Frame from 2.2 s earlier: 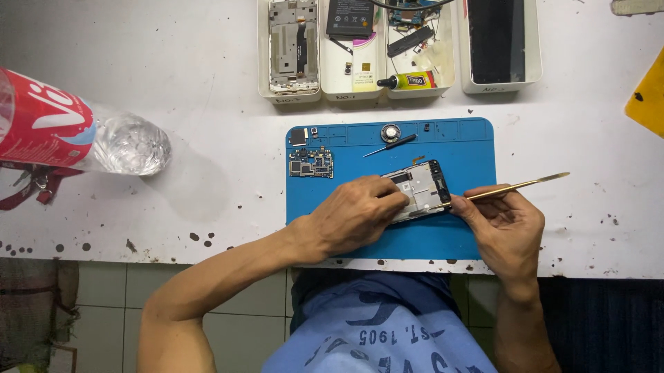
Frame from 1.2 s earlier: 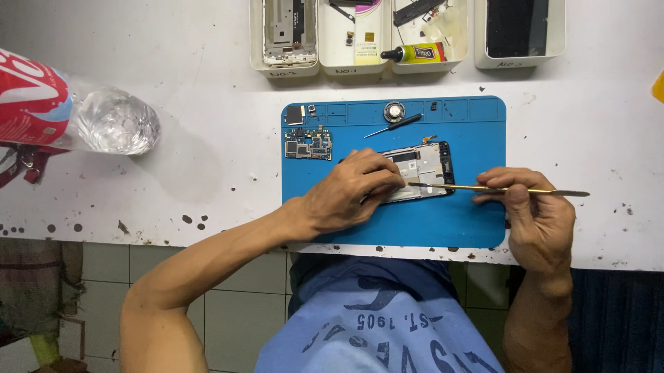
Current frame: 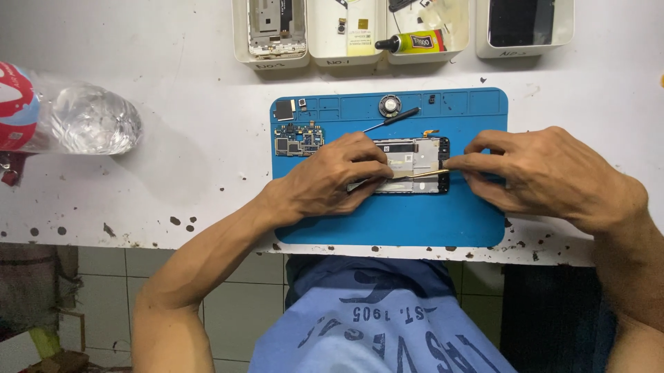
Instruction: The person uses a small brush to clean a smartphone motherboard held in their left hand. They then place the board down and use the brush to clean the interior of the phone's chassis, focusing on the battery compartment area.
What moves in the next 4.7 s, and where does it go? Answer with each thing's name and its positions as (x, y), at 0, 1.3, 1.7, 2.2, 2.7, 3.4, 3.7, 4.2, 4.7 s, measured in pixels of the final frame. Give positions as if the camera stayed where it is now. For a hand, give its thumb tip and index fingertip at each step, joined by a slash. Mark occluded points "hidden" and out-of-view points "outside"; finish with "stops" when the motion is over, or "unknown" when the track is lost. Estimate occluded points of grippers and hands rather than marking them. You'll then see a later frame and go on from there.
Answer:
thin metal pry tool: (440, 172) (412, 172) (412, 172) (411, 173) (408, 173) (411, 175) (413, 174) (413, 173) (419, 173)
left hand: (383, 187)/(393, 173) (384, 180)/(390, 173) (384, 180)/(388, 175) (381, 179)/(385, 178) (381, 181)/(383, 178) (378, 181)/(380, 178) (374, 177)/(373, 177) (364, 181)/(383, 173) (364, 185)/(374, 178)
right hand: (472, 181)/(445, 161) (426, 180)/(417, 165) (427, 181)/(420, 166) (426, 184)/(418, 165) (422, 183)/(414, 168) (426, 188)/(417, 171) (430, 188)/(419, 168) (434, 185)/(418, 167) (435, 181)/(420, 168)

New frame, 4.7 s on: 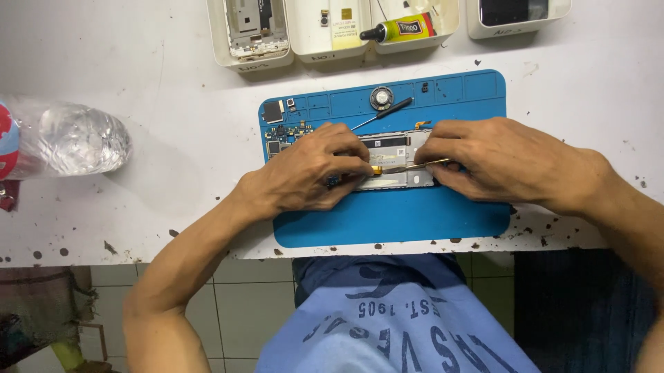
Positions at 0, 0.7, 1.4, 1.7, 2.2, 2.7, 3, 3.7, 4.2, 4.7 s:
thin metal pry tool: (417, 166) (408, 165) (408, 166) (408, 168) (405, 170) (402, 171) stops
left hand: (361, 183)/(371, 175) (360, 179)/(367, 172) (358, 182)/(374, 171) (357, 181)/(367, 173) (355, 180)/(369, 173) (353, 179)/(366, 173) stops
right hand: (433, 173)/(418, 160) (433, 176)/(413, 157) (428, 176)/(410, 159) (430, 180)/(412, 161) (425, 178)/(405, 164) (424, 176)/(404, 164) stops

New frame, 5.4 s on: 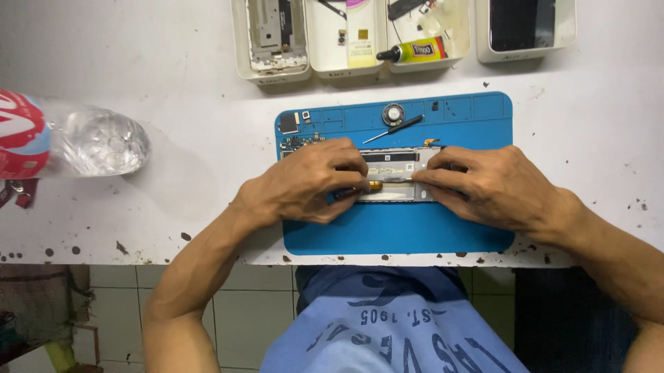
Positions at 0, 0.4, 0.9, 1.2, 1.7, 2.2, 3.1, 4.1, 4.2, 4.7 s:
left hand: (356, 198)/(364, 187) (357, 191)/(367, 189) (353, 189)/(362, 188) (351, 190)/(360, 190) (349, 189)/(359, 189) (348, 189)/(355, 191) (374, 196)/(379, 184) (366, 193)/(372, 185) stops
right hand: (426, 188)/(414, 173) (422, 182)/(418, 180) (421, 178)/(417, 177) (422, 179)/(423, 183) (421, 179)/(421, 182) (418, 181)/(417, 184) (422, 191)/(414, 178) (418, 191)/(409, 178) (420, 191)/(407, 178) (420, 186)/(415, 187)

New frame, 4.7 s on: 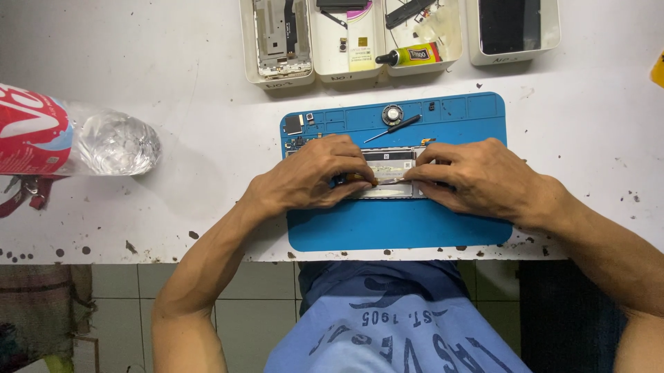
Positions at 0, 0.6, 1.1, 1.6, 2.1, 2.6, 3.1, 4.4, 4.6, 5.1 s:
thin metal pry tool: (403, 179) (401, 178) (399, 177) (398, 178) (395, 178) (390, 178) (390, 181) (384, 181) stops
right hand: (420, 179)/(415, 181) (419, 175)/(411, 176) (417, 177)/(412, 177) (415, 179)/(410, 177) (410, 177)/(406, 176) (404, 178)/(402, 179) (407, 181)/(402, 179) (402, 180)/(397, 182) stops

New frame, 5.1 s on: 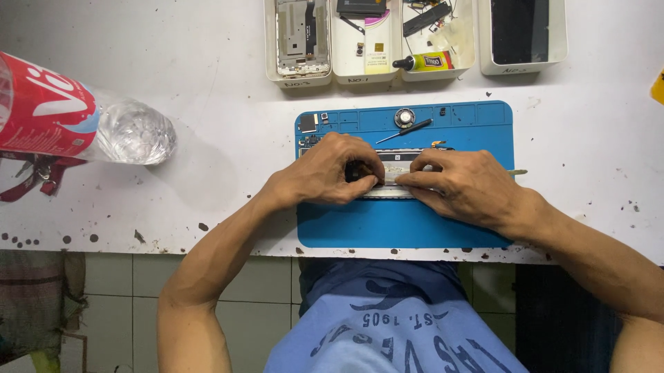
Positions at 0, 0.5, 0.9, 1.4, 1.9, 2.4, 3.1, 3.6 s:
right hand: (413, 184)/(406, 185) (411, 183)/(406, 184) (410, 182)/(404, 182) (410, 180)/(404, 180) (409, 180)/(401, 179) (410, 182)/(402, 182) (407, 179)/(399, 179) (405, 185)/(392, 176)

